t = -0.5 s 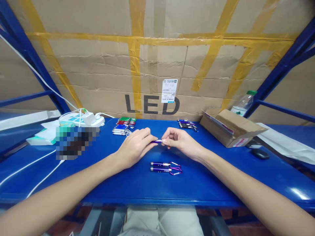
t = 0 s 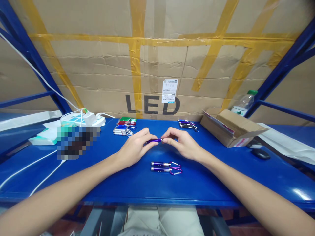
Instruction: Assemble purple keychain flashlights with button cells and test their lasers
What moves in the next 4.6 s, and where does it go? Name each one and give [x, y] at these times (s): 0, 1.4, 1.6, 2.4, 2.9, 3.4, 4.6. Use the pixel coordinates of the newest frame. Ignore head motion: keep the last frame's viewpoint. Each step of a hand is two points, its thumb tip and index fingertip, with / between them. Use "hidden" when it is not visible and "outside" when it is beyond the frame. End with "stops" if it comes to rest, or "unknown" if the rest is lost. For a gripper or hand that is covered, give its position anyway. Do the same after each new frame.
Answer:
right hand: [163, 139]/[163, 141] [161, 138]/[163, 140] [163, 139]/[163, 140] [160, 139]/[166, 144] [163, 137]/[164, 141] [165, 141]/[163, 142] [172, 137]/[172, 138]

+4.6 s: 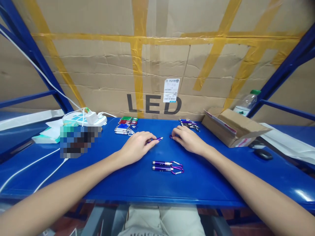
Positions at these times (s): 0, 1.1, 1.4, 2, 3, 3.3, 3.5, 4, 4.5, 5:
purple end cap with carabiner: [171, 137] [169, 137] [168, 137] [166, 137] [165, 138] [165, 138] [165, 136] [165, 135] [167, 133] [168, 142]
right hand: [174, 136]/[173, 138] [174, 137]/[167, 139] [170, 138]/[165, 137] [167, 140]/[162, 137] [167, 141]/[160, 139] [167, 140]/[160, 138] [167, 139]/[160, 136] [166, 138]/[161, 136] [169, 132]/[165, 134] [168, 139]/[169, 141]

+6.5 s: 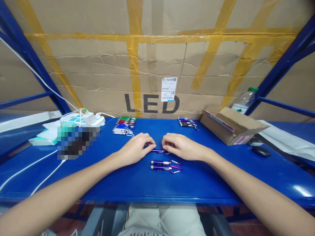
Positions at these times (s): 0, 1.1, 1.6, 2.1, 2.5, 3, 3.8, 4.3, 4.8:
purple keychain flashlight: [160, 163] [160, 162] [159, 156] [157, 149] [158, 150] stops
purple keychain flashlight: [160, 168] [162, 167] [160, 159] [157, 152] [158, 153] [159, 153] stops
left hand: [156, 145]/[155, 147] [160, 169]/[163, 154] [159, 160]/[160, 153] [158, 153]/[158, 145] [158, 152]/[157, 149] [158, 148]/[156, 150] [156, 148]/[156, 146] [154, 143]/[156, 146] [155, 145]/[156, 146]

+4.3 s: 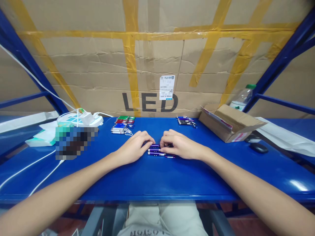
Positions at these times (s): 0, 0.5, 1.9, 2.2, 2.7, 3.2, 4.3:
left hand: [153, 142]/[155, 145] [154, 144]/[155, 145] [154, 145]/[154, 146] [154, 146]/[155, 145] [154, 147]/[156, 145] [155, 148]/[155, 146] [156, 152]/[155, 146]

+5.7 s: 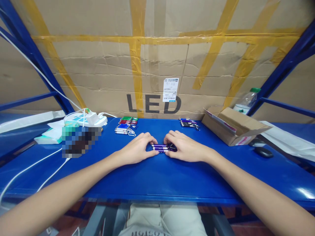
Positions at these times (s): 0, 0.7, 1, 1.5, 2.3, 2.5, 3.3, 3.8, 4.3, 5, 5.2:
purple keychain flashlight: [161, 152] [161, 152] [161, 152] [161, 152] [165, 135] [167, 132] [166, 139] [166, 142] stops
left hand: [158, 152]/[157, 145] [159, 153]/[158, 145] [159, 153]/[158, 145] [159, 152]/[158, 144] [144, 116]/[152, 125] [143, 117]/[153, 125] [138, 114]/[151, 122] [136, 113]/[150, 119] stops
right hand: [167, 152]/[167, 147] [167, 153]/[167, 152] [166, 149]/[167, 149] [164, 153]/[167, 152] [165, 138]/[162, 138] [167, 135]/[163, 135] [164, 142]/[164, 145] [164, 144]/[165, 148] [163, 147]/[165, 150] [164, 145]/[163, 147] [163, 147]/[164, 150]

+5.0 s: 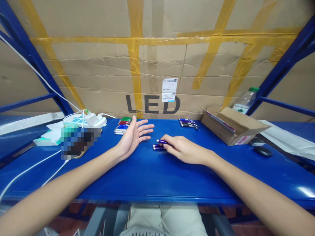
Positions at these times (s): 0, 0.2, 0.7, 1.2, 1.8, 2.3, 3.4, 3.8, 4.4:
right hand: [163, 145]/[162, 148] [163, 148]/[163, 151] [163, 148]/[164, 150] [163, 145]/[164, 148] [164, 146]/[165, 149] [164, 146]/[163, 149] [164, 147]/[165, 150] [164, 145]/[164, 147] [167, 139]/[161, 135]

